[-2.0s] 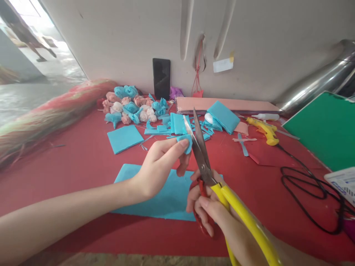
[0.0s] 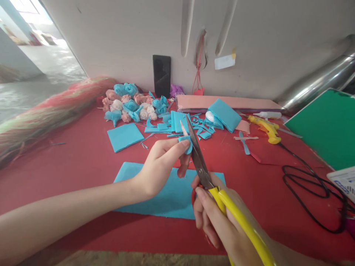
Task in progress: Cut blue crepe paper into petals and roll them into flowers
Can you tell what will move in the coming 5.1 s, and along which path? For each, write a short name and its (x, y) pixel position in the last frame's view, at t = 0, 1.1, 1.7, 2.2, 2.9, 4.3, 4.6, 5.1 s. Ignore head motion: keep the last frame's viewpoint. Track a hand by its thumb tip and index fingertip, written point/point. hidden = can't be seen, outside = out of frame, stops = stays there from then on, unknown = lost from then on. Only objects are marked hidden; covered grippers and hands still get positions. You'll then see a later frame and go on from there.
scissors with yellow and red handles: (206, 180) hidden (229, 159) (221, 166) stops
small blue crepe paper petal: (186, 143) (190, 153) (191, 154) (190, 150) hidden (190, 188) (185, 159) (158, 160)
left hand: (189, 142)/(185, 172) (193, 149)/(189, 176) (188, 155)/(190, 183) (186, 154)/(227, 147) (206, 169)/(223, 166) (159, 176)/(167, 177) (139, 191)/(152, 196) (126, 190)/(131, 166)

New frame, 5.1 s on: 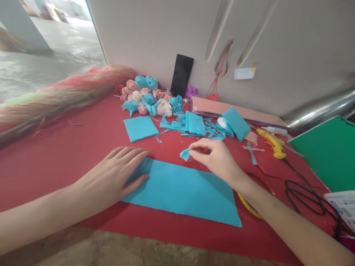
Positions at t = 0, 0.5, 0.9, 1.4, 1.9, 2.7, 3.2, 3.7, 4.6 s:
small blue crepe paper petal: (185, 154) (157, 159) (161, 162) (161, 163) (161, 161) stops
folded blue crepe paper stack: (196, 123) (196, 123) (196, 123) (196, 123) (196, 123) (196, 123) (196, 122) (208, 115) (218, 132)
left hand: (149, 178)/(153, 157) (140, 184)/(153, 182) (144, 184)/(159, 175) (147, 211)/(164, 184) (139, 207)/(163, 185) (149, 205)/(164, 176) (147, 200)/(163, 179) (163, 179)/(168, 175) (230, 140)/(225, 141)
right hand: (191, 151)/(188, 153) (160, 157)/(159, 158) (163, 161)/(163, 162) (162, 161)/(165, 163) (162, 160)/(164, 162) (197, 128)/(199, 124) (197, 126)/(200, 121) (209, 113)/(211, 114) (240, 138)/(232, 134)

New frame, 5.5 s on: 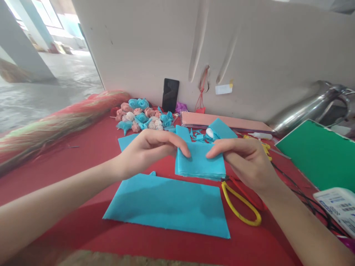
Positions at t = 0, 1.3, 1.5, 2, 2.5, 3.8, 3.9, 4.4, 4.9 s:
folded blue crepe paper stack: (200, 161) (191, 183) (190, 160) (196, 151) (198, 148) (188, 151) (190, 154) (190, 150) (190, 156)
left hand: (179, 146)/(193, 158) (196, 174)/(174, 182) (191, 155)/(170, 168) (187, 153)/(183, 149) (188, 156)/(195, 143) (176, 145)/(186, 140) (176, 152)/(193, 154) (181, 151)/(192, 151) (186, 157)/(194, 153)
right hand: (217, 153)/(209, 158) (200, 168)/(202, 180) (197, 155)/(204, 149) (210, 148)/(205, 151) (202, 150)/(196, 150) (195, 155)/(188, 142) (196, 156)/(189, 147) (201, 156)/(192, 140) (198, 161)/(193, 160)

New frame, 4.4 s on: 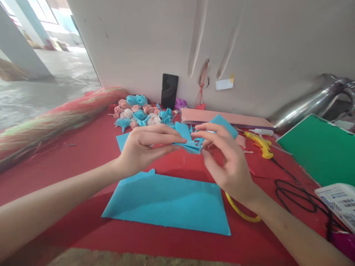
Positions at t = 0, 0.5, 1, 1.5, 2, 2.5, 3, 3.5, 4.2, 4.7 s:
scissors with yellow and red handles: (229, 196) (229, 196) (229, 196) (229, 196) (229, 196) (229, 196) (229, 196) (229, 196) (226, 176) (239, 155)
folded blue crepe paper stack: (189, 147) (188, 153) (186, 166) (193, 164) (217, 140) (189, 145) (193, 152) (188, 148) (183, 136) (172, 143)
left hand: (179, 148)/(191, 148) (185, 154)/(193, 149) (186, 148)/(188, 149) (189, 155)/(194, 154) (192, 172)/(190, 182) (190, 151)/(194, 149) (193, 159)/(187, 144) (196, 163)/(194, 150) (185, 144)/(187, 132) (185, 150)/(175, 147)
right hand: (201, 153)/(191, 136) (197, 158)/(191, 157) (196, 151)/(189, 150) (193, 146)/(192, 154) (211, 131)/(213, 139) (204, 136)/(200, 145) (199, 142)/(195, 147) (210, 137)/(202, 139) (241, 195)/(225, 174) (231, 165)/(229, 155)

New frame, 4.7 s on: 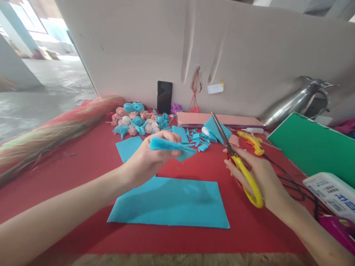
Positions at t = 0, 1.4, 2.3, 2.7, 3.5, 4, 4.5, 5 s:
scissors with yellow and red handles: (231, 153) (233, 137) (232, 144) stops
folded blue crepe paper stack: (172, 146) (194, 152) (187, 137) (189, 139) (188, 139) (185, 138) stops
left hand: (183, 151)/(175, 150) (185, 150)/(183, 147) (176, 139)/(174, 135) (178, 142)/(178, 138) (180, 141)/(179, 136) (179, 140)/(176, 137) (182, 147)/(183, 136) (180, 141)/(181, 143)
right hand: (225, 163)/(223, 154) (208, 153)/(216, 143) (241, 146)/(226, 137) (242, 142)/(229, 138) (239, 141)/(229, 139) (238, 141)/(231, 141) (242, 143)/(229, 140) (240, 143)/(228, 138)

